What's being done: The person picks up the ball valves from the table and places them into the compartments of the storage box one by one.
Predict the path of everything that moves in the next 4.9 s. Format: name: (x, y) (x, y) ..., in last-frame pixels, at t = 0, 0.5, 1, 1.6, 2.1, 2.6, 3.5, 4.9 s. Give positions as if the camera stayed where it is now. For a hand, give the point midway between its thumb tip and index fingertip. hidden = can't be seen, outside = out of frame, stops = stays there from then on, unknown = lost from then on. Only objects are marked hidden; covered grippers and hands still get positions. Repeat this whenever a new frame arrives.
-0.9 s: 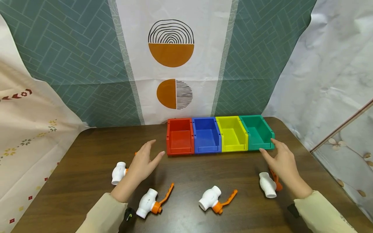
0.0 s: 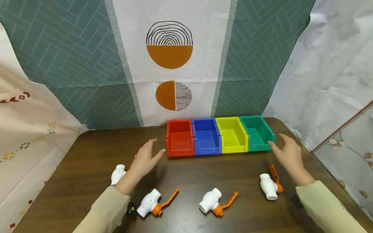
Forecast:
four-compartment storage box (red, blue, yellow, green): (219, 136) (219, 136) (219, 136) (219, 137) (219, 136) (219, 136) (216, 138) (208, 142)
left hand: (159, 145) (163, 145) (163, 146) (167, 143) (167, 143) (166, 143) (162, 145) (152, 150)
right hand: (274, 138) (275, 136) (274, 136) (273, 137) (273, 137) (272, 137) (270, 139) (263, 142)

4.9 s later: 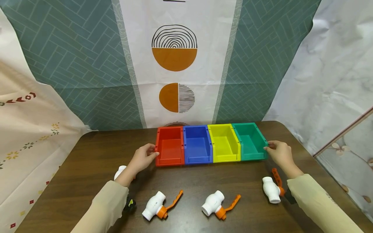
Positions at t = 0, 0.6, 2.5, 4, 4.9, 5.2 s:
four-compartment storage box (red, blue, yellow, green): (210, 144) (207, 145) (197, 151) (192, 155) stops
left hand: (154, 151) (150, 153) (137, 161) (129, 166) stops

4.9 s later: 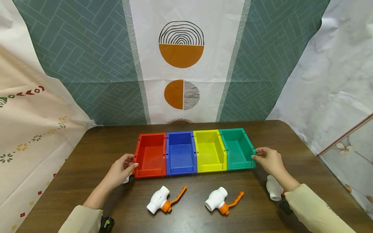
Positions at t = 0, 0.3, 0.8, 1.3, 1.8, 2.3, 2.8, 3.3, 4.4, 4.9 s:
white ball valve with orange handle: (126, 179) (126, 179) (126, 179) (126, 179) (126, 179) (126, 179) (128, 172) (128, 172) (120, 155) (133, 149)
left hand: (134, 162) (135, 162) (134, 162) (133, 159) (124, 165) (125, 173) (125, 173) (125, 173) (114, 158) (126, 151)

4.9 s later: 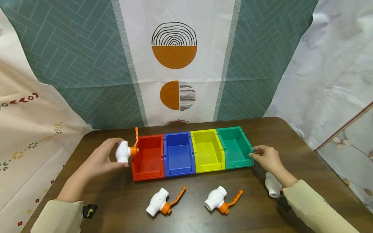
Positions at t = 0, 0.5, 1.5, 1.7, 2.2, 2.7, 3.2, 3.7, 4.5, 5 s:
white ball valve with orange handle: (126, 151) (134, 153) (143, 157) (144, 158) (146, 158) (147, 159) (148, 158) stops
left hand: (123, 154) (131, 155) (140, 158) (141, 159) (143, 159) (144, 159) (145, 159) stops

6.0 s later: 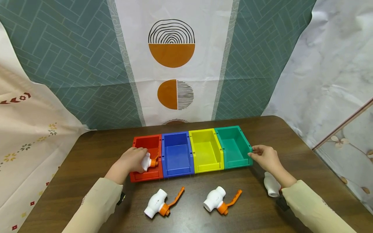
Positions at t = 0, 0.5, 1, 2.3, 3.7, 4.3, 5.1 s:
left hand: (143, 162) (143, 163) (143, 164) (148, 155) (150, 168) (152, 177) (154, 189)

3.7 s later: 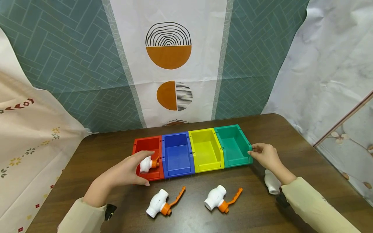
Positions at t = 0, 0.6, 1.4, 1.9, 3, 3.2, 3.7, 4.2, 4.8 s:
left hand: (150, 168) (152, 177) (155, 189) (155, 195) (158, 204) (158, 204) (158, 205) stops

